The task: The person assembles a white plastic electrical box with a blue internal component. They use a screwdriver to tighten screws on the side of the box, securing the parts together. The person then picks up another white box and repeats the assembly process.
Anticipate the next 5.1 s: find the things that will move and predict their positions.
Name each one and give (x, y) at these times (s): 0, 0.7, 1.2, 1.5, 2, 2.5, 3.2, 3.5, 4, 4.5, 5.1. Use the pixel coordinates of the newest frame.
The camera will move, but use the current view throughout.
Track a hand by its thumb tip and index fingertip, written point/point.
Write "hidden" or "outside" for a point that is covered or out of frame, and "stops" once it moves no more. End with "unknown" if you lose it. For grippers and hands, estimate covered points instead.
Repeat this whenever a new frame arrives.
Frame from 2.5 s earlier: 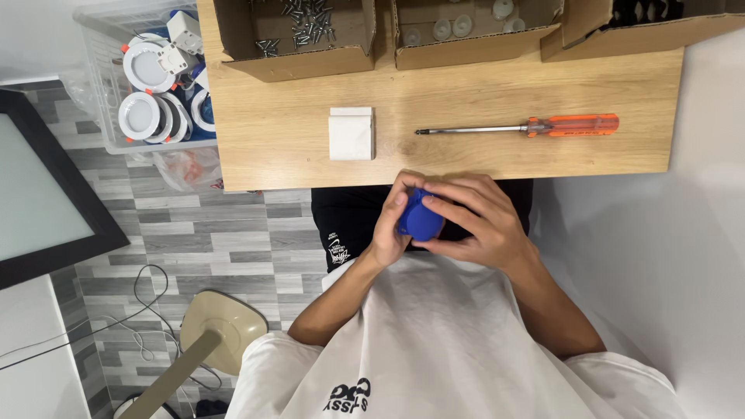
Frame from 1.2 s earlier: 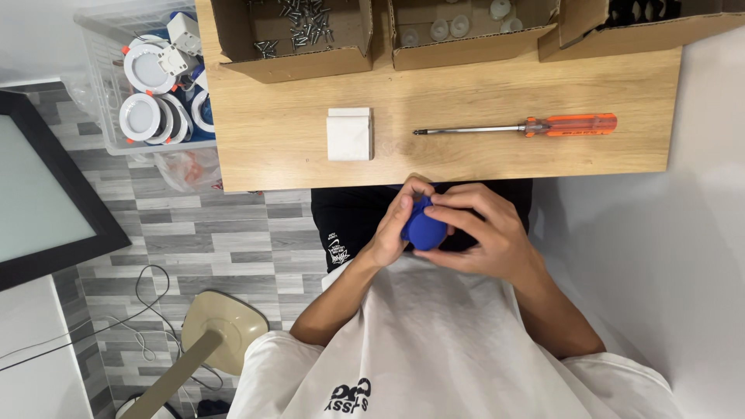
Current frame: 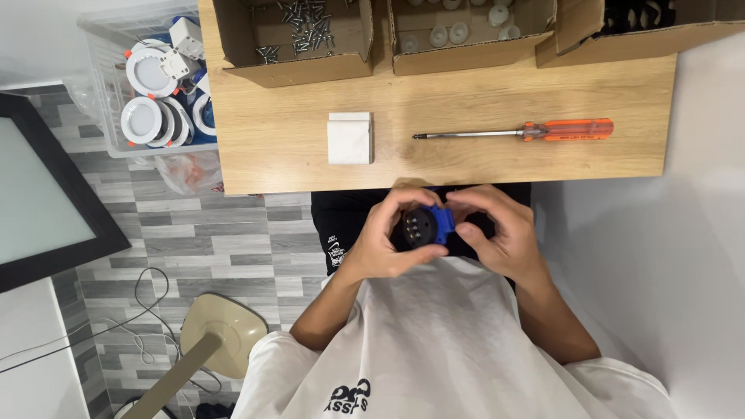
blue round socket cover with black insert: (425, 227) (434, 217) (439, 190) outside hidden hidden hidden hidden hidden hidden hidden
white plastic box housing: (350, 139) (350, 139) (350, 139) (350, 139) (350, 139) (349, 141) (433, 194) (427, 196) (422, 197) (428, 197) (435, 200)
left hand: (447, 256)/(433, 201) (447, 241)/(439, 194) (453, 202)/(461, 176) outside (331, 67)/(319, 58) (380, 164)/(340, 112) (428, 249)/(410, 165) (403, 214)/(408, 156) (423, 230)/(405, 161) (434, 230)/(418, 184) (431, 230)/(409, 161)
right hand: (458, 220)/(452, 194) (454, 231)/(457, 202) (467, 196)/(477, 173) (459, 195)/(462, 172) (446, 199)/(444, 181) (430, 199)/(426, 184) (454, 203)/(451, 163) (442, 223)/(454, 167) (435, 241)/(452, 165) (434, 228)/(451, 161) (449, 224)/(448, 189)

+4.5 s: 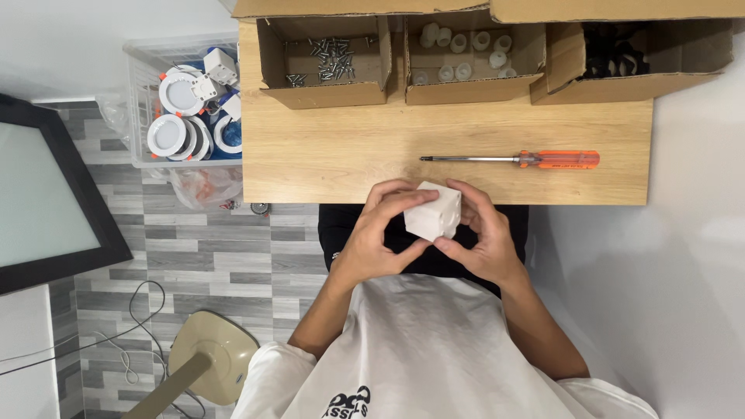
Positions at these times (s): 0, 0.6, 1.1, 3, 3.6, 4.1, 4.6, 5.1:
white electrical box with blue cover: hidden hidden hidden hidden (208, 118) (208, 118) (225, 106) (232, 114)
left hand: (438, 239)/(426, 195) (436, 241)/(417, 177) (442, 262)/(424, 181) (433, 342)/(451, 337) (393, 332)/(415, 317) (261, 195)/(264, 189) (235, 99)/(211, 106) (241, 114)/(224, 111)
right hand: (438, 241)/(455, 181) (452, 236)/(452, 201) (452, 231)/(460, 177) unknown

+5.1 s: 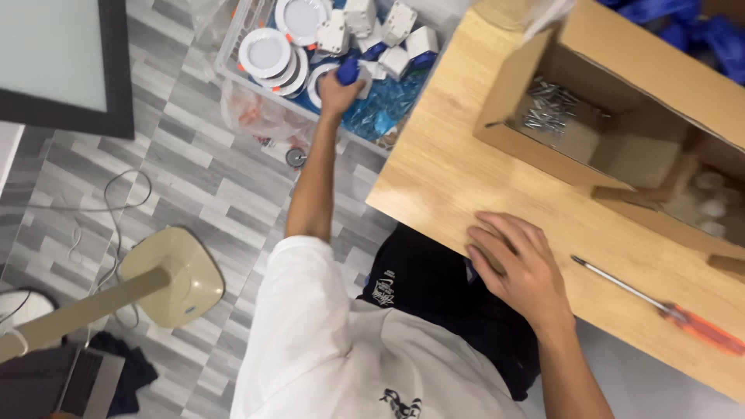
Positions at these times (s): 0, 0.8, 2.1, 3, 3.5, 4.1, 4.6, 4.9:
white electrical box with blue cover: (353, 77) (549, 314) (583, 319) (584, 318) (589, 320) (576, 302) (571, 303) (565, 304)
small white plastic cable gland: hidden (557, 300) (592, 310) (604, 321) (616, 331) outside hidden hidden
left hand: (362, 81)/(341, 66) (525, 319)/(562, 285) (591, 330)/(617, 316) (592, 335)/(578, 320) (608, 338)/(636, 331) outside (698, 337)/(716, 328) (594, 341)/(606, 353)
right hand: (471, 245)/(471, 235) (527, 323)/(586, 293) (555, 313)/(609, 294) (555, 315)/(610, 298) (555, 313)/(607, 294) (556, 316)/(611, 294) (562, 328)/(616, 292) (692, 351)/outside

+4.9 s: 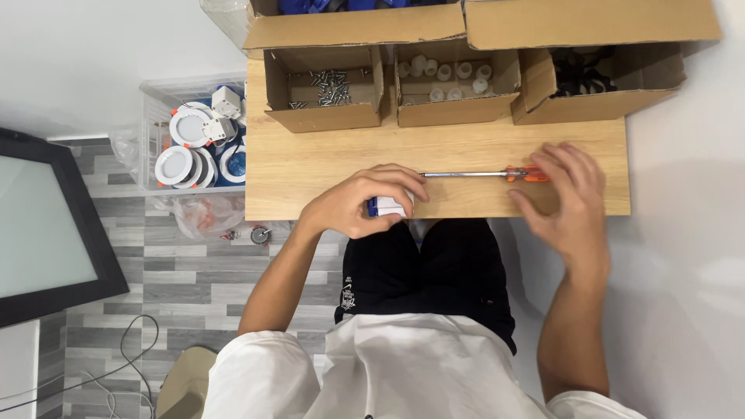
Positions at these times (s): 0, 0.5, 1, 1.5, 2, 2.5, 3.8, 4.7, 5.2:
white electrical box with blue cover: (390, 205) (379, 182) (400, 187) stops
orange-handled screwdriver: (506, 175) (524, 183) (522, 223) (509, 222) (506, 227) (503, 223) (504, 225) stops
left hand: (401, 215)/(407, 218) (376, 210)/(395, 160) (418, 208)/(399, 173) (418, 208)/(398, 173) (417, 208)/(398, 172) (417, 207)/(399, 172) (404, 209)/(398, 170) stops
right hand: (510, 189)/(529, 161) (546, 197)/(565, 184) (567, 234)/(573, 224) (551, 232)/(557, 224) (543, 235)/(540, 227) (543, 228)/(534, 215) (543, 230)/(536, 217) (538, 241)/(547, 228) (538, 237)/(539, 227)

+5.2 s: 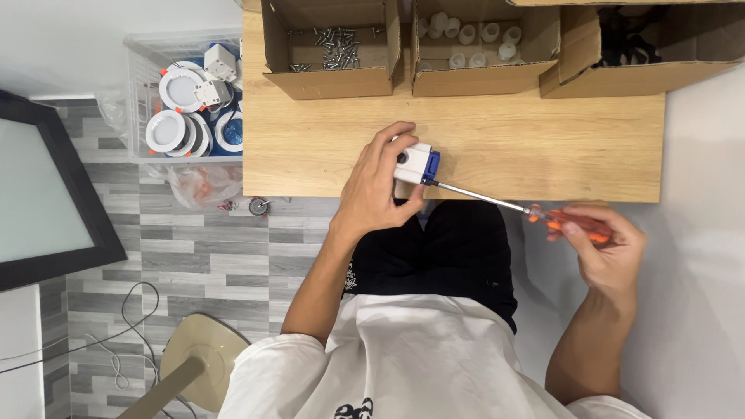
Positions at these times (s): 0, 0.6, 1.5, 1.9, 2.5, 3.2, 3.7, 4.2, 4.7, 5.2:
orange-handled screwdriver: (530, 212) (527, 210) (532, 209) (529, 213) (532, 209) (535, 210) (547, 215) (566, 206) (573, 207) (576, 210)
small metal screw: hidden hidden hidden hidden hidden (430, 181) (432, 190) (351, 54) hidden hidden
left hand: (422, 188)/(415, 141) (421, 189)/(415, 141) (422, 188)/(415, 142) (422, 188)/(415, 142) (423, 188)/(416, 141) (425, 185)/(415, 142) (431, 188)/(434, 179) (352, 60)/(347, 62) (431, 178)/(418, 132) (438, 192)/(430, 158)
right hand: (564, 223)/(565, 212) (565, 219)/(566, 210) (568, 230)/(583, 218) (572, 213)/(567, 209) (577, 210)/(568, 207) (572, 220)/(571, 213) (589, 234)/(594, 225) (606, 227)/(614, 220) (611, 232)/(624, 220) (632, 227)/(639, 217)

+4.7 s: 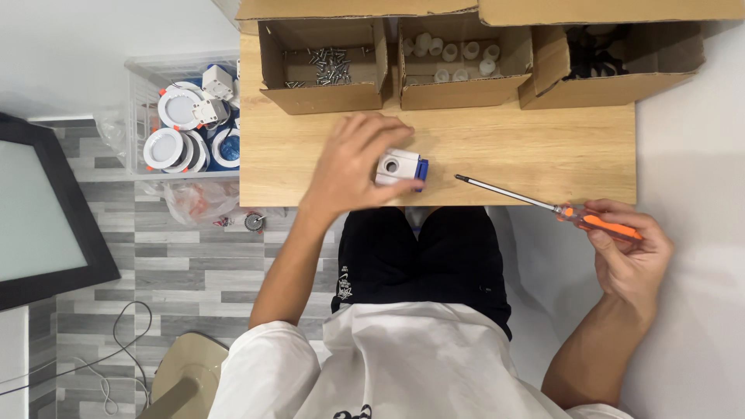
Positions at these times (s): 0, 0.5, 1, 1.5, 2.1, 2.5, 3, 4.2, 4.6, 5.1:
orange-handled screwdriver: (558, 209) (560, 212) (533, 209) (527, 206) stops
left hand: (421, 183)/(408, 140) (428, 196)/(420, 164) (422, 194)/(425, 168) (433, 197)/(425, 170) (433, 197)/(426, 170) (434, 196)/(426, 169) (434, 196)/(427, 170) (434, 187)/(425, 163) (419, 184)/(424, 161) (416, 179)/(423, 159)
right hand: (594, 232)/(605, 220) (613, 227)/(619, 217) (583, 223)/(585, 214) (575, 218)/(576, 208) (555, 225)/(565, 215) (561, 208)/(551, 201) (562, 214)/(552, 199) (557, 211)/(558, 196) (555, 217)/(563, 205) (564, 199)/(560, 197)

